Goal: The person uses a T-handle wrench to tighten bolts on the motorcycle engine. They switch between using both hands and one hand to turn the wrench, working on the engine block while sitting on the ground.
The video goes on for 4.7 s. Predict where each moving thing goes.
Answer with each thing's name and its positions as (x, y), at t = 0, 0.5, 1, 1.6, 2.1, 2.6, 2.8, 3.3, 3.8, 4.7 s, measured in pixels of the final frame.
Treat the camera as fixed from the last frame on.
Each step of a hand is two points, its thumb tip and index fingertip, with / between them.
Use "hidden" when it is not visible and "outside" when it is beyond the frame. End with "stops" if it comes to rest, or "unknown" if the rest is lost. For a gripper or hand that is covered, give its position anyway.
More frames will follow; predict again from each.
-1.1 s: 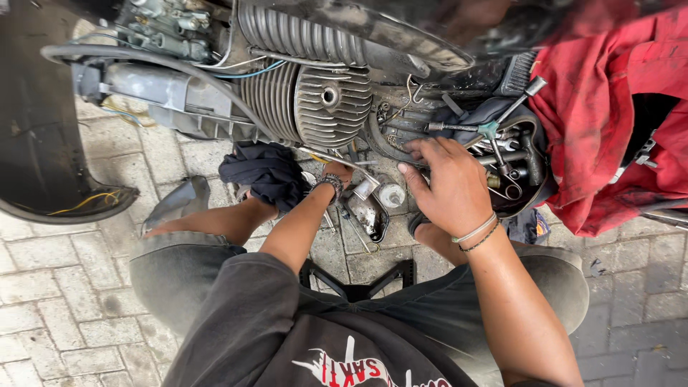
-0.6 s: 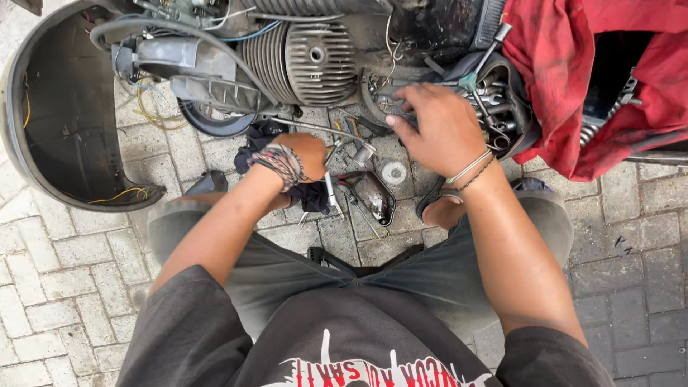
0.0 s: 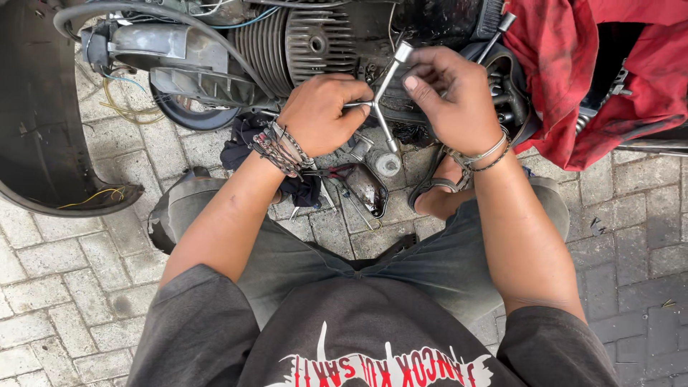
Y-shaped three-way socket wrench: (374, 103) (395, 76) (413, 70) (416, 51) (395, 39) (381, 37) (382, 39) (381, 40) (394, 31) (432, 50)
left hand: (367, 107)/(371, 103) (358, 73)/(359, 66) (369, 75)/(376, 53) (302, 23)/(309, 15) outside outside outside outside outside (374, 41)/(381, 23)
right hand: (407, 80)/(406, 60) (427, 53)/(430, 41) (453, 40)/(442, 33) (418, 53)/(413, 50) (396, 40)/(391, 40) (382, 34)/(379, 41) (380, 36)/(379, 39) (380, 40)/(378, 30) (392, 32)/(395, 33) (441, 38)/(436, 36)

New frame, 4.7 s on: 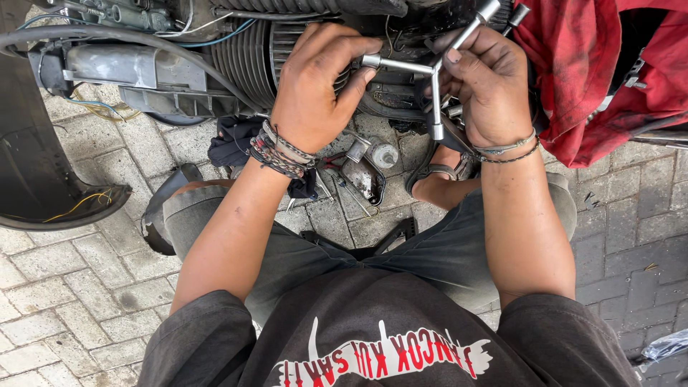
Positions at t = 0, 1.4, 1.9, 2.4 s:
Y-shaped three-way socket wrench: (435, 70) (423, 45) (397, 37) (388, 37)
left hand: (371, 65)/(378, 45) (349, 57)/(348, 42) (419, 92)/(427, 43) (395, 62)/(400, 47)
right hand: (445, 51)/(439, 47) (412, 44)/(413, 39) (398, 38)/(400, 41) (397, 37)/(393, 34)

